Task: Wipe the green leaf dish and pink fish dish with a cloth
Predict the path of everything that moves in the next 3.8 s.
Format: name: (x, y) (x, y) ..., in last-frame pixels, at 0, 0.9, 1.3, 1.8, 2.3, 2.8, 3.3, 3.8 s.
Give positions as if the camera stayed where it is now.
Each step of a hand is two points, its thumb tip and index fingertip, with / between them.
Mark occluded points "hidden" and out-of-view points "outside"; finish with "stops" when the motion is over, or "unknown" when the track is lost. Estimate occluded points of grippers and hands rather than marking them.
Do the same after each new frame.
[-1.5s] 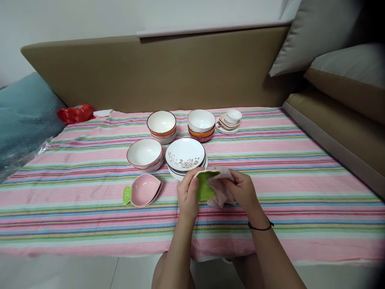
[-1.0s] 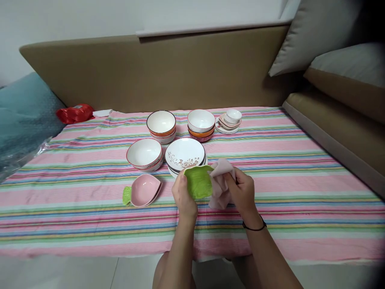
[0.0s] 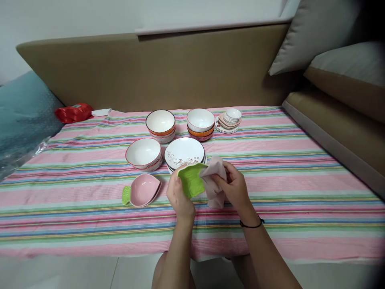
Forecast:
left hand: (175, 177)/(186, 168) (183, 178)/(193, 168) (179, 176)/(191, 168) (171, 174)/(182, 166) (176, 173)/(188, 167) (185, 172)/(195, 166) (185, 169)/(196, 164) (188, 171)/(199, 167)
right hand: (212, 175)/(213, 165) (218, 172)/(216, 168) (221, 173)/(231, 187) (210, 175)/(210, 171) (218, 171)/(214, 173) (210, 176)/(214, 170) (213, 174)/(215, 170) (215, 177)/(216, 171)

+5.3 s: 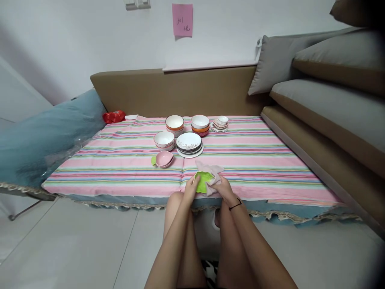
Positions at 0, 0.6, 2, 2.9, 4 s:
right hand: (208, 184)/(210, 176) (212, 180)/(215, 175) (216, 175)/(214, 174) (213, 175)/(213, 173) (212, 178)/(214, 178)

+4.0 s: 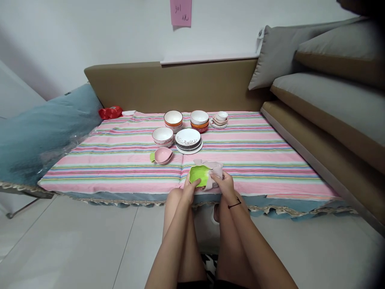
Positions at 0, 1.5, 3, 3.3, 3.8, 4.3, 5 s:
pale pink cloth: (215, 173) (216, 177) (214, 176) (214, 179) stops
left hand: (202, 180)/(197, 170) (197, 178)/(195, 173) (201, 180)/(199, 169) (205, 187)/(202, 172) (192, 172)/(194, 168) (195, 169)/(198, 167) (201, 175)/(197, 171)
right hand: (212, 174)/(214, 174) (218, 171)/(219, 176) (213, 171)/(212, 175) (209, 174)/(207, 175) (217, 168)/(213, 168) (207, 176)/(203, 174) (210, 174)/(210, 174)

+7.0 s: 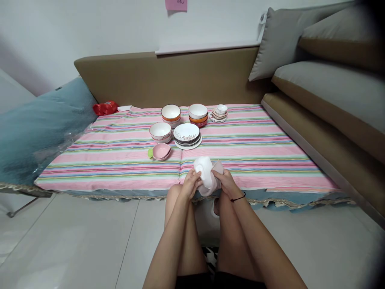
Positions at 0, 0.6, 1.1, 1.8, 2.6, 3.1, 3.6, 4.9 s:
green and white leaf dish: (203, 169) (203, 168) (203, 168) (202, 168) (201, 167) (204, 170) (195, 165) (206, 172)
left hand: (201, 171)/(200, 169) (200, 171)/(199, 169) (201, 172)/(200, 169) (200, 171)/(199, 168) (198, 170)/(198, 167) (205, 173)/(201, 170) (195, 168)/(193, 167) (206, 176)/(203, 169)
right hand: (212, 171)/(212, 170) (212, 170)/(212, 169) (212, 171)/(213, 169) (212, 170)/(213, 169) (211, 172)/(210, 169) (213, 168)/(212, 169) (206, 178)/(205, 171) (214, 168)/(214, 167)

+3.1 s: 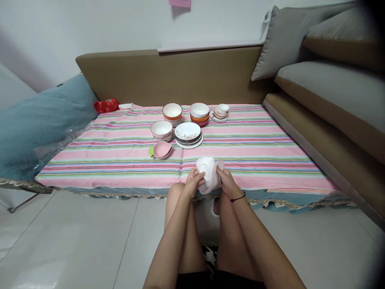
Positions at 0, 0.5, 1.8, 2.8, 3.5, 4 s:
green and white leaf dish: (205, 169) (196, 164) (206, 171) (204, 174) stops
left hand: (206, 172)/(202, 169) (196, 167)/(194, 166) (207, 175)/(204, 168) (209, 178)/(205, 166) stops
right hand: (214, 167)/(213, 168) (207, 177)/(206, 170) (215, 167)/(215, 166) (210, 166)/(209, 157) (215, 168)/(217, 162) (217, 166)/(222, 163)

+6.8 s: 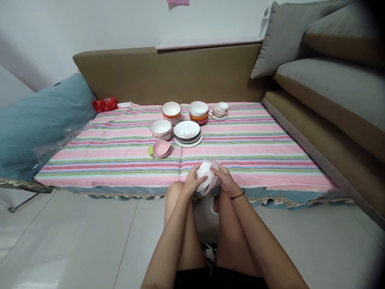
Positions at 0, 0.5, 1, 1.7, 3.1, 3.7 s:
green and white leaf dish: (205, 173) (203, 171) (204, 173) (196, 166) (202, 169) (201, 174)
left hand: (209, 177)/(204, 163) (208, 175)/(203, 163) (208, 177)/(206, 167) (196, 167)/(195, 164) (194, 165)/(198, 162) (198, 167)/(200, 166)
right hand: (211, 168)/(209, 163) (215, 165)/(211, 163) (216, 164)/(213, 165) (205, 175)/(203, 168) (217, 162)/(217, 158) (215, 163)/(210, 162)

